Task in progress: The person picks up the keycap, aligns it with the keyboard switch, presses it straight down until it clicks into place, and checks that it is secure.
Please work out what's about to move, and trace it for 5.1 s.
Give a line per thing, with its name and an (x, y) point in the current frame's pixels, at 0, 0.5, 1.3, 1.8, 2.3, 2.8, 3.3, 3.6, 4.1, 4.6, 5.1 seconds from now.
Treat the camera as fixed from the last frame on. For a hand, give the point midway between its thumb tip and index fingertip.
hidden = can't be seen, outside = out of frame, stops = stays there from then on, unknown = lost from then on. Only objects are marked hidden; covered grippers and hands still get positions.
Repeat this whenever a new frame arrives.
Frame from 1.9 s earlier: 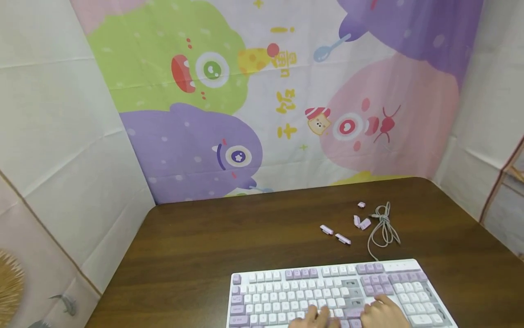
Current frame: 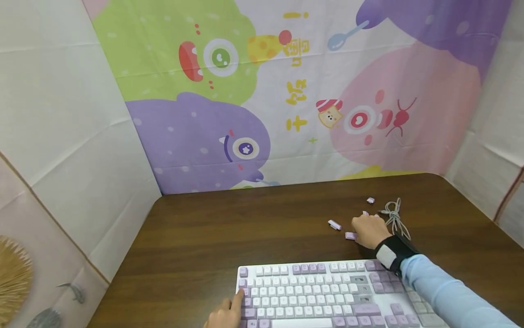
long lilac keycap: (350, 236) (349, 239) (347, 238) (353, 249) (363, 281) (366, 290) (367, 293) (368, 292) (367, 294) stops
right hand: (351, 232) (348, 234) (337, 233) (340, 247) (349, 278) (359, 280) (365, 286) (362, 284) stops

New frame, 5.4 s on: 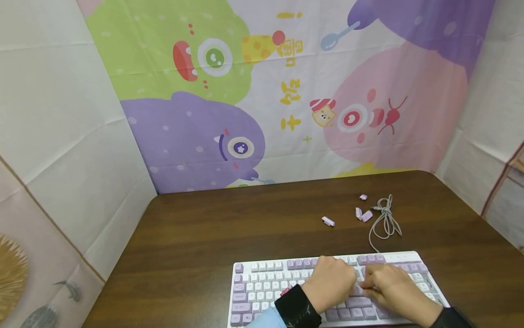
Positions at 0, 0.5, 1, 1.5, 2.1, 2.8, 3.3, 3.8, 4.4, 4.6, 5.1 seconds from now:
left hand: (338, 279) (341, 280) (344, 281) (343, 283) (337, 289) (256, 297) (251, 299) (237, 289) (239, 291) (238, 291) (235, 287)
right hand: (355, 282) (357, 282) (353, 287) (352, 288) (360, 292) (356, 290) (357, 240) (351, 199) (349, 201) (347, 207) (332, 224)

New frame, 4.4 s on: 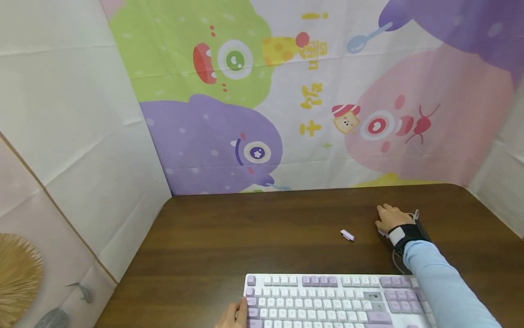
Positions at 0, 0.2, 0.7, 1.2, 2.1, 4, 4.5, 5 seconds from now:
small lilac keycap: hidden hidden hidden hidden (373, 265) (384, 299) (387, 303) (388, 305)
left hand: (249, 304) (249, 304) (245, 299) (246, 301) (245, 300) (263, 314) (363, 315) (367, 315)
right hand: (370, 214) (368, 220) (351, 238) (359, 248) (359, 258) (373, 296) (376, 297) (378, 298)

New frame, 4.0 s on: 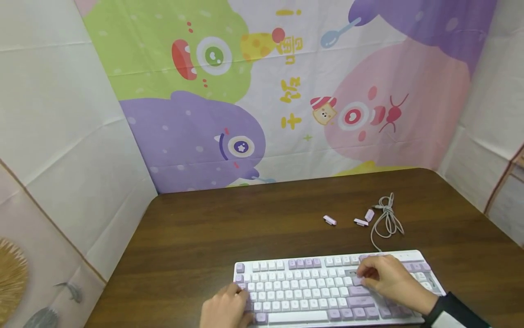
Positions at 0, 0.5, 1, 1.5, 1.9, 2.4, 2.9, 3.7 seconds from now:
left hand: (251, 299) (343, 292) (347, 291) (347, 290) (348, 287) (348, 290) stops
right hand: (352, 274) (354, 274) (357, 275) (358, 275) (358, 278) (356, 282) (353, 286) (352, 286)

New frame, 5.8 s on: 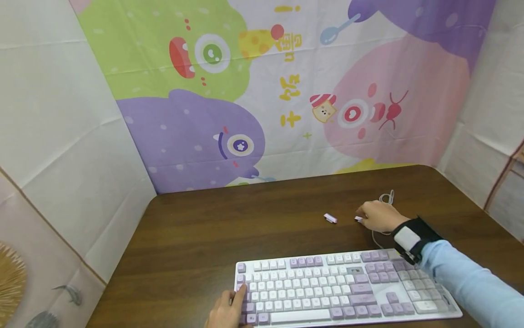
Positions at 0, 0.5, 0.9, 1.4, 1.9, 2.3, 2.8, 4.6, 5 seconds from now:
long lilac keycap: (330, 219) (330, 219) (326, 216) (326, 226) (327, 226) (326, 227) (331, 238) (354, 268) (355, 269)
right hand: (350, 216) (319, 230) (317, 223) (320, 235) (326, 229) (326, 225) (328, 232) (356, 265) (354, 265)

